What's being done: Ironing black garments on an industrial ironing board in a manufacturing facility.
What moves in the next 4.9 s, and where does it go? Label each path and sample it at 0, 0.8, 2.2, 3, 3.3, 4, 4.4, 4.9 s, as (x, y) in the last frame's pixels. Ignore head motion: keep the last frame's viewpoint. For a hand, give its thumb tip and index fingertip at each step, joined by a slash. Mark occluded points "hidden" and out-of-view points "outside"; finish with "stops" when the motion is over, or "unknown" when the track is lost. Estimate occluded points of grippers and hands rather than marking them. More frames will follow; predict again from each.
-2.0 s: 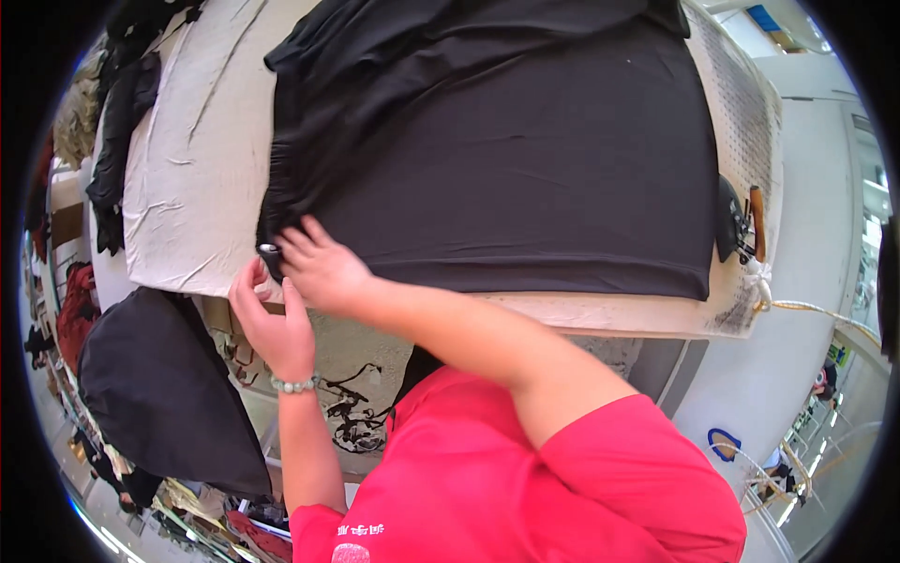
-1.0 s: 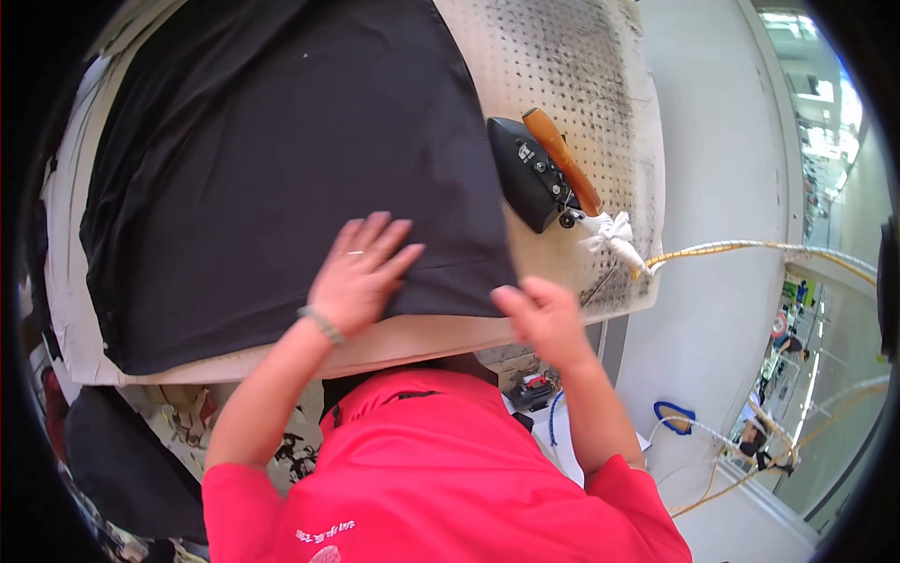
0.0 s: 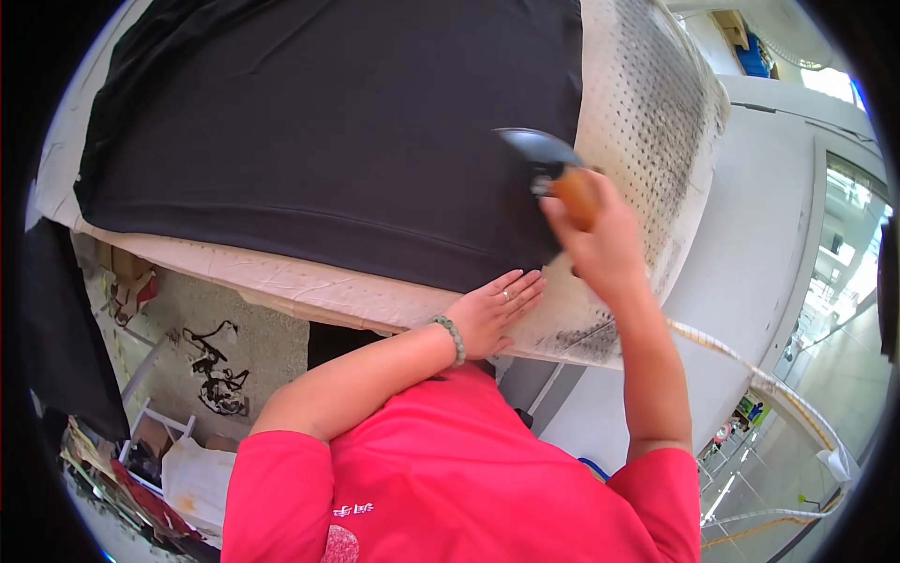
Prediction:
black gathered skirt: (337, 134) (337, 134) (313, 53) (352, 105) (305, 104) (358, 92) (291, 64) (335, 66)
steam iron with wooden handle: (551, 172) (589, 283) (146, 182) (560, 223) (454, 141) (481, 181) (530, 109) (138, 114)
left hand: (514, 343)/(540, 295) (476, 313)/(492, 257) (110, 218)/(107, 236) (130, 159)/(113, 153) unknown
right hand: (554, 204)/(578, 180) (597, 289)/(617, 267) (130, 214)/(145, 194) (589, 184)/(580, 228) (464, 89)/(467, 139) (478, 144)/(493, 170) (559, 70)/(558, 105) (119, 111)/(166, 105)

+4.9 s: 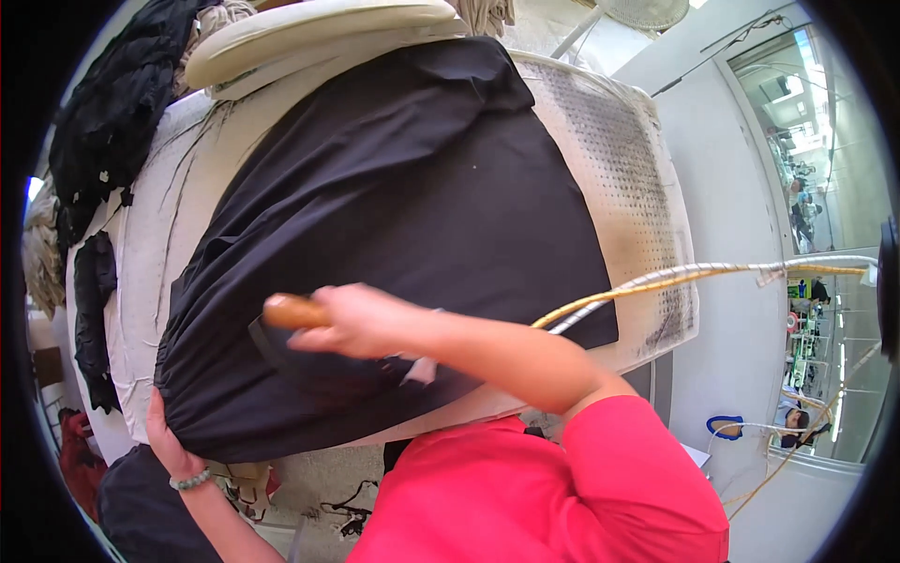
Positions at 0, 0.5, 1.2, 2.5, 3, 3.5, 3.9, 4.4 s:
black gathered skirt: (394, 246) (254, 439) (293, 554) (280, 561) (309, 546) (340, 494) (312, 465) (314, 507)
steam iron with wooden handle: (321, 345) (585, 246) (541, 232) stops
right hand: (296, 347)/(327, 330) (579, 229)/(589, 234) outside outside outside (284, 532)/(273, 532) (271, 549)/(271, 541) (268, 548)/(255, 544)

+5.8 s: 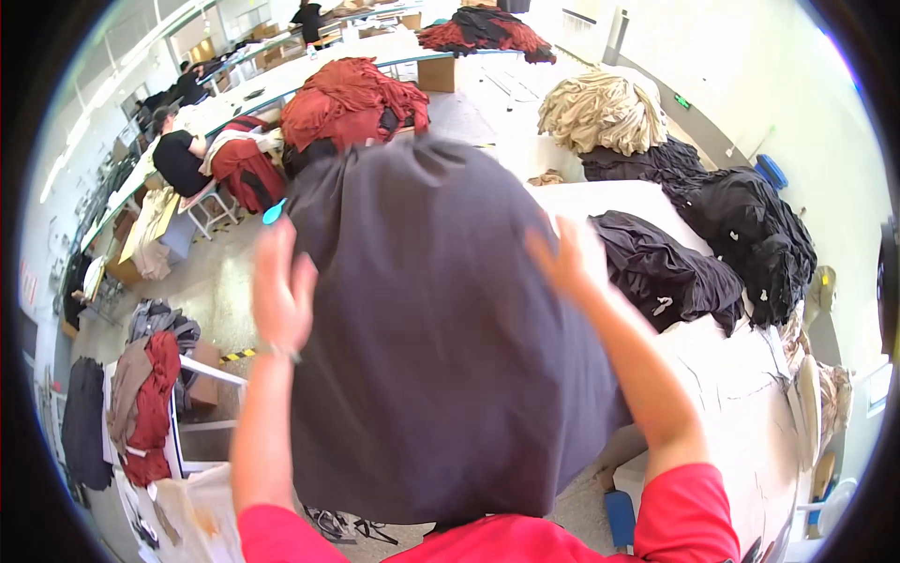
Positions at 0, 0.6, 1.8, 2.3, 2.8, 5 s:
black gathered skirt: (436, 331) (438, 325) (470, 321) stops
black sleeved top: (668, 270) (668, 270) (668, 270) (668, 270) (668, 270) (772, 462)
left hand: (304, 260)/(285, 225) (372, 217)/(350, 187) (400, 159)/(401, 136) (512, 489)/(516, 479) (659, 326)/(645, 316) (795, 382)/(792, 366)
right hand: (535, 240)/(553, 212) (566, 395)/(593, 361) (540, 358)/(556, 336) (647, 477)/(648, 472) (682, 499)/(683, 493) outside/(755, 561)

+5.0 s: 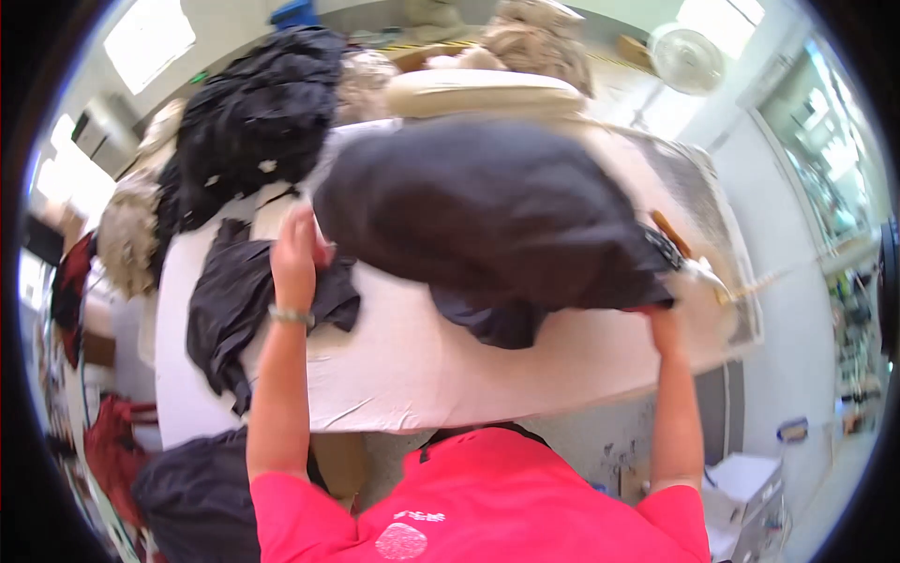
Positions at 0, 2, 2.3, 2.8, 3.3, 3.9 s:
black sleeved top: (485, 218) (613, 102) (626, 15) (595, 287) (542, 214) (538, 262)
left hand: (310, 217)/(304, 199) outside unknown
right hand: (654, 296)/(656, 270) (787, 122)/(780, 111) (788, 109)/(772, 88) (742, 286)/(721, 266) (642, 285)/(626, 259) (614, 339)/(602, 320)

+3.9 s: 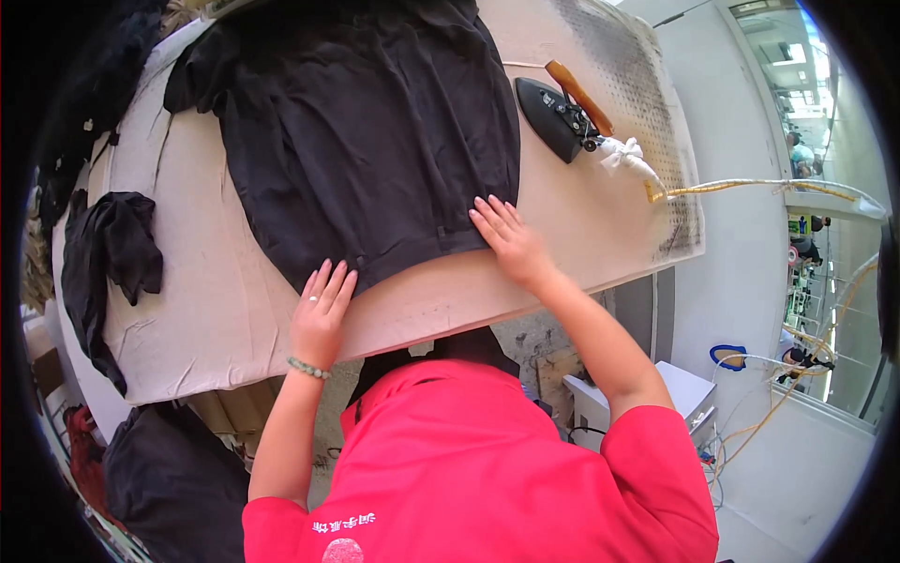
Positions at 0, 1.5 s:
steam iron with wooden handle: (560, 114) (437, 178)
black sleeved top: (368, 141) (374, 160)
left hand: (338, 300)/(352, 272) (440, 254)/(459, 257)
right hand: (493, 239)/(473, 213) (472, 177)/(463, 150)

